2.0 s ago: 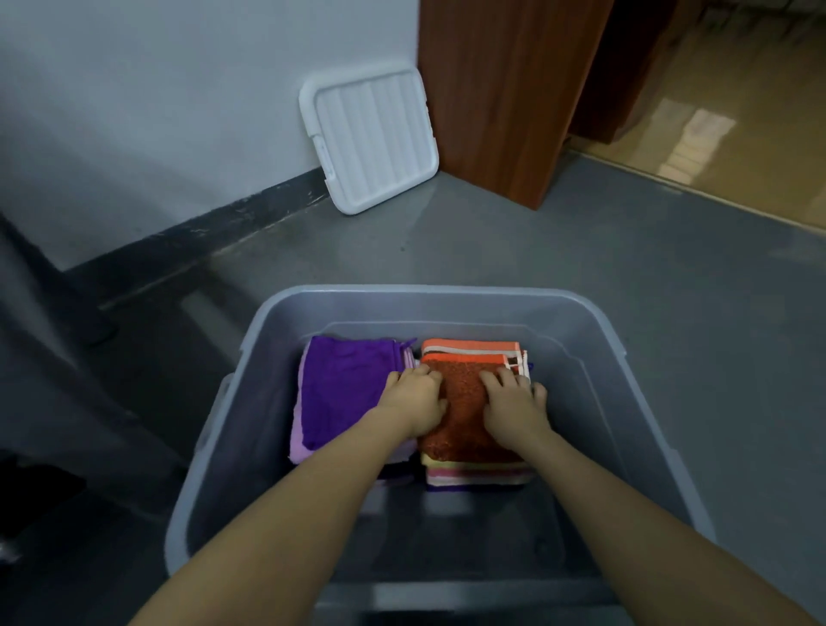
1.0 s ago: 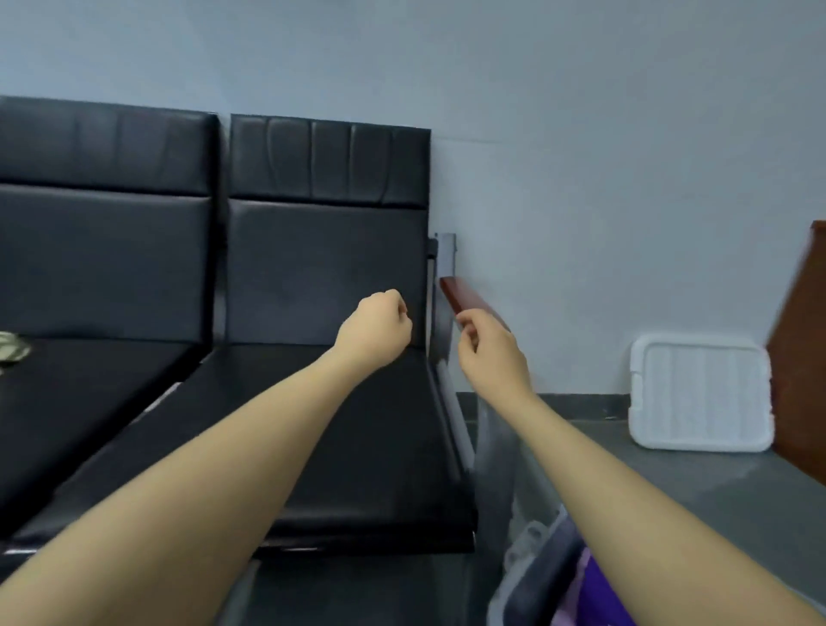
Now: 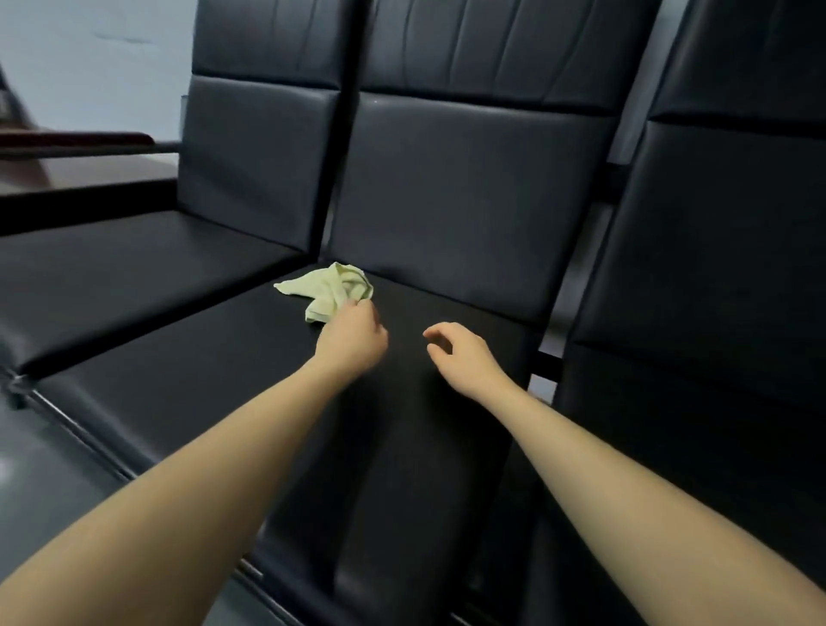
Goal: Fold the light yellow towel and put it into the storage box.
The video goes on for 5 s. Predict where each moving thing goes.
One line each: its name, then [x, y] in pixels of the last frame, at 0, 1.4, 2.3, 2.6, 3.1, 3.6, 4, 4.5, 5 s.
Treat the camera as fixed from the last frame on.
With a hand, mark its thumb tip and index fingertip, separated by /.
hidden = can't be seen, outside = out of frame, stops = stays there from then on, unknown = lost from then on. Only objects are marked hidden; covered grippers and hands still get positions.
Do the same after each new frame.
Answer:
light yellow towel: [330, 289] [688, 458] outside outside outside outside outside [814, 616] [767, 593]
left hand: [378, 322]/[375, 320] outside outside outside outside outside [790, 488]/[781, 508] [712, 526]/[717, 527] [720, 553]/[660, 516]
right hand: [432, 344]/[425, 334] outside outside outside outside outside outside outside outside

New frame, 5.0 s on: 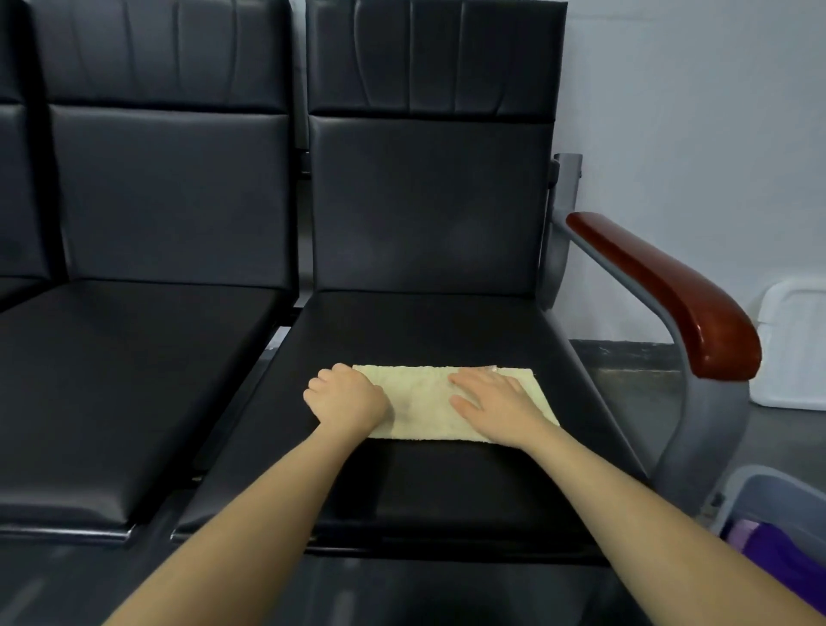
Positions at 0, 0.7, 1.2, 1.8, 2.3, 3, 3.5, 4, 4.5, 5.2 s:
light yellow towel: [432, 403] [436, 407] [452, 399] [460, 378] [672, 309] [758, 568] [727, 593] [635, 349] stops
grey plastic storage box: [778, 536] [778, 536] [778, 536] [778, 536] [778, 536] [778, 536] [778, 536] [778, 536] outside outside
left hand: [362, 383]/[337, 378] [424, 339]/[416, 350] [416, 386]/[396, 378] [424, 376]/[419, 368] [706, 319]/[694, 304] outside [819, 624]/[799, 594] outside outside outside
right hand: [455, 392]/[449, 370] [463, 382]/[459, 374] [489, 379]/[524, 391] [498, 373]/[510, 366] outside outside outside outside outside outside

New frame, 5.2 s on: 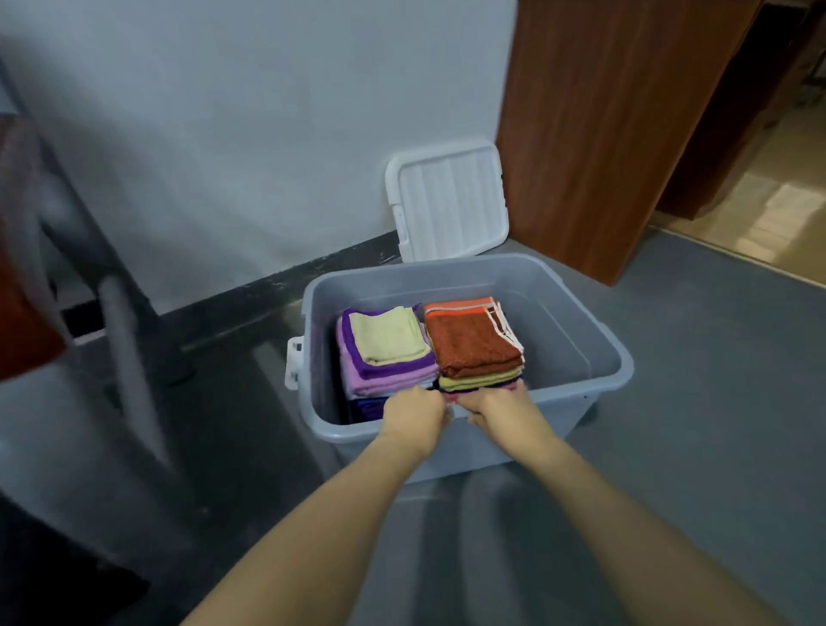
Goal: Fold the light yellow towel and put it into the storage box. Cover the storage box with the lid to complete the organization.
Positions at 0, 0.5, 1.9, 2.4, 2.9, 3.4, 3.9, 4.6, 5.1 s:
grey plastic storage box: [461, 359] [410, 304] [351, 259] [335, 270] stops
white plastic box lid: [448, 204] [448, 204] [448, 204] [448, 204] [448, 204] [450, 204] [466, 185] [507, 112] [451, 97]
left hand: [442, 403]/[431, 404] [404, 339]/[396, 344] [363, 280]/[353, 290] [390, 140]/[386, 153] [423, 138]/[410, 139] [406, 170]/[394, 161] [421, 147]/[428, 133] [449, 67]/[443, 43] [374, 16]/outside
right hand: [477, 411]/[463, 405] [432, 339]/[412, 335] [384, 275]/[368, 273] [418, 153]/[411, 156] [442, 139]/[431, 131] [441, 167]/[430, 154] [469, 150]/[454, 141] [494, 48]/[483, 32] [425, 7]/outside

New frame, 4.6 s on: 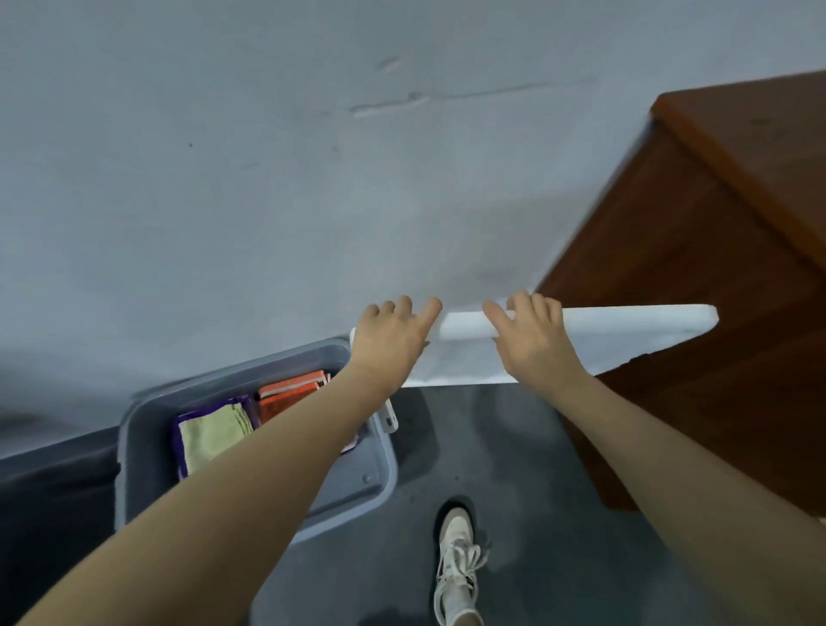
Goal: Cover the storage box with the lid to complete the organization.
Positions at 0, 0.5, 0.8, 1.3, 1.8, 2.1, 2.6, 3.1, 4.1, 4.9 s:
white plastic box lid: [532, 345] [398, 394] [347, 415] [313, 453] [292, 438] [288, 438] [273, 458] [252, 459] [246, 461] [293, 450]
left hand: [412, 359]/[417, 315] [239, 382]/[205, 335] [192, 381]/[164, 348] [175, 404]/[165, 388] [154, 417]/[153, 400] [151, 409]/[154, 393] [261, 416]/[262, 402] [334, 416]/[327, 393] [335, 417]/[329, 394] [148, 477]/[136, 464]
right hand: [506, 332]/[494, 304] [344, 357]/[318, 325] [282, 350]/[259, 320] [220, 390]/[208, 373] [208, 385]/[203, 376] [211, 384]/[210, 383] [306, 392]/[314, 376] [362, 399]/[372, 398] [366, 405]/[380, 399] [189, 457]/[181, 437]

